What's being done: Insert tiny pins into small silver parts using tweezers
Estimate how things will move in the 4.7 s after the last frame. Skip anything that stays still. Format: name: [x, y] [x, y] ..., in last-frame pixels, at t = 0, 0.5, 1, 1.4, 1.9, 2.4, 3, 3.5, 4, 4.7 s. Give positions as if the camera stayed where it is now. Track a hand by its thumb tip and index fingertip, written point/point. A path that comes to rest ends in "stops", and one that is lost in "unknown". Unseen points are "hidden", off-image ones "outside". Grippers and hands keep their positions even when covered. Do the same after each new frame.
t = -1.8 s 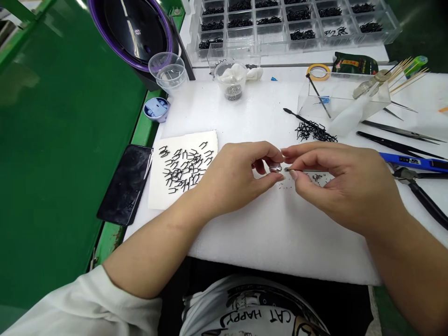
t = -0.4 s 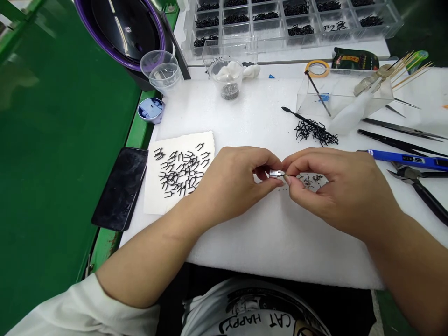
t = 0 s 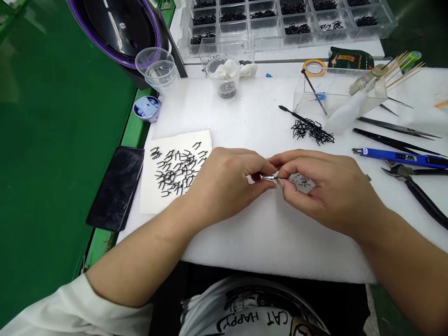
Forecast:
small silver cylindrical part: [267, 177] [266, 178] [268, 178] [269, 177] [269, 177] [267, 176] [258, 162] [246, 162] hidden hidden
small black forked piece: [279, 178] [277, 180] [279, 179] [278, 178] [278, 179] [277, 179] [284, 168] [290, 152] [280, 154] [273, 154]
left hand: [274, 183]/[275, 176] [266, 182]/[270, 178] [269, 180]/[274, 175] [271, 178]/[276, 175] [268, 179]/[273, 175] [265, 179]/[272, 175] [259, 169]/[263, 162] [248, 167]/[253, 161] [272, 162]/[276, 156] [268, 158]/[261, 165]
right hand: [286, 181]/[282, 183] [281, 180]/[273, 180] [284, 179]/[279, 181] [286, 179]/[281, 182] [284, 180]/[279, 182] [283, 180]/[277, 182] [292, 175]/[289, 178] [297, 160]/[294, 161] [292, 158]/[283, 153] [289, 168]/[279, 157]

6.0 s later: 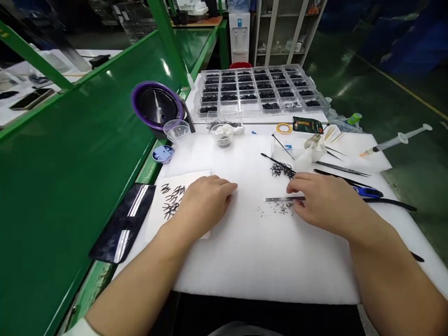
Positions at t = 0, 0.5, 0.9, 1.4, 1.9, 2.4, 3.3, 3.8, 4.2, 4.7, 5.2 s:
long silver tweezers: [293, 199] [292, 198] [303, 179] [274, 200] [285, 200] [319, 169] [314, 170] stops
left hand: [227, 194]/[235, 191] [247, 215]/[256, 210] [257, 209]/[262, 198] [261, 194]/[263, 191] [259, 198]/[259, 192] [246, 196]/[248, 190] [241, 212]/[249, 216] stops
right hand: [301, 198]/[293, 198] [304, 201]/[297, 200] [305, 192]/[303, 183] [281, 200]/[272, 200] [300, 208]/[295, 207] [292, 190]/[293, 187] [282, 178]/[281, 175] stops

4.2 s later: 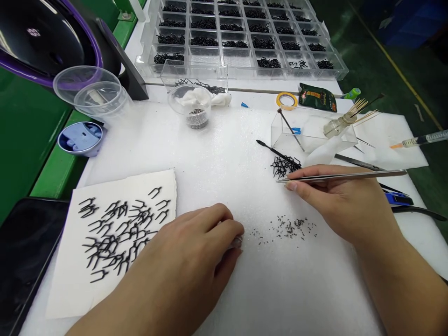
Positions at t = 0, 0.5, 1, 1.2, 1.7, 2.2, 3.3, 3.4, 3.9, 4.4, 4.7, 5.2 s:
long silver tweezers: [342, 176] [342, 175] [341, 175] [342, 175] [343, 176] [342, 174] [316, 255] [312, 261] [308, 263] [310, 267] [313, 263] [316, 266]
left hand: [230, 240]/[241, 242] [231, 240]/[240, 242] [230, 241]/[240, 241] [231, 242]/[241, 241] [229, 241]/[242, 240] [232, 242]/[242, 242] [241, 250]/[245, 236] [242, 249]/[244, 236] [242, 248]/[246, 236] stops
right hand: [290, 183]/[289, 177] [289, 183]/[289, 176] [289, 183]/[289, 178] [290, 184]/[290, 178] [291, 184]/[290, 178] [290, 184]/[289, 177] [284, 250]/[279, 240] [282, 256]/[277, 247] [277, 259]/[269, 253] [275, 258]/[268, 261] stops

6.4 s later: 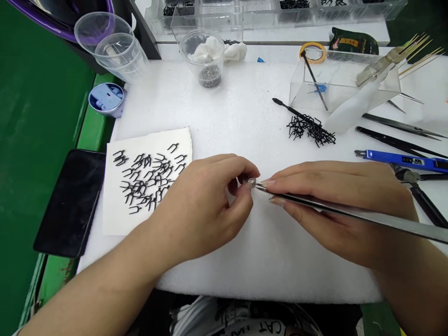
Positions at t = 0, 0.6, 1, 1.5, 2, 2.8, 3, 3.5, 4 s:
long silver tweezers: [354, 213] [358, 218] [371, 184] [385, 155] [383, 151] [388, 148] [381, 151] [382, 149] [378, 151]
left hand: [247, 184]/[259, 182] [247, 185]/[261, 186] [248, 191]/[261, 182] [246, 193]/[259, 189] [247, 192]/[255, 186] [249, 193]/[255, 186] stops
right hand: [282, 197]/[268, 191] [282, 203]/[266, 197] [293, 183]/[288, 175] [311, 170]/[309, 165] [319, 175]/[314, 172] [322, 174]/[317, 173] stops

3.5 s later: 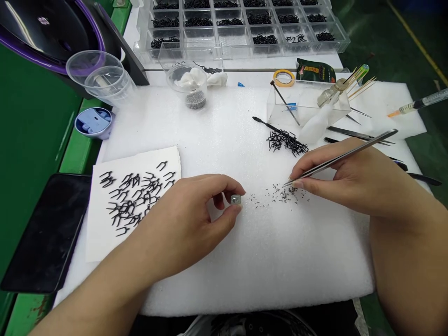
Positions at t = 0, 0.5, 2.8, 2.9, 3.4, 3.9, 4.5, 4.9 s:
small silver cylindrical part: [235, 200] [235, 199] [249, 218] [250, 220] stops
long silver tweezers: [340, 158] [338, 159] [391, 237] [391, 236] [391, 235] [326, 251] [319, 252] [321, 255]
left hand: [238, 205]/[242, 198] [239, 204]/[244, 197] [249, 220]/[253, 217] [252, 223]/[256, 219] [249, 220]/[256, 217] [252, 228]/[255, 225] stops
right hand: [298, 181]/[294, 181] [298, 182]/[294, 183] [326, 208]/[325, 201] [326, 208]/[324, 200] [325, 203]/[323, 198] [289, 241]/[287, 241] [281, 236]/[277, 233] [278, 237]/[277, 237]

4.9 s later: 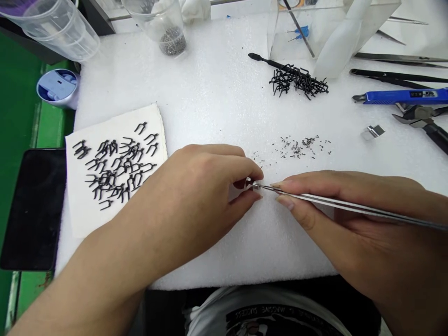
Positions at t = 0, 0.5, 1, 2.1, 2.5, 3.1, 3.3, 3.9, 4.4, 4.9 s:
small silver cylindrical part: [253, 185] [253, 185] [254, 185] [249, 181] [249, 182] [264, 187] [265, 188] [267, 188] stops
long silver tweezers: [357, 207] [360, 223] [401, 240] [388, 177] [385, 177] [421, 232] [408, 227] [407, 226] [403, 226] [404, 261]
left hand: [257, 189]/[259, 189] [253, 191]/[260, 195] [255, 186]/[263, 194] [245, 187]/[253, 175] [242, 187]/[254, 180] [259, 188]/[258, 187] [259, 189]/[256, 189] [259, 188]/[255, 190] [261, 187]/[257, 194] [258, 188]/[257, 197]
right hand: [290, 195]/[288, 193] [288, 200]/[280, 192] [297, 201]/[293, 196] [306, 159]/[298, 152] [303, 157]/[298, 152] [306, 203]/[308, 194] [302, 203]/[301, 197] [301, 200]/[300, 197] [300, 202]/[299, 198] [303, 209]/[294, 203]

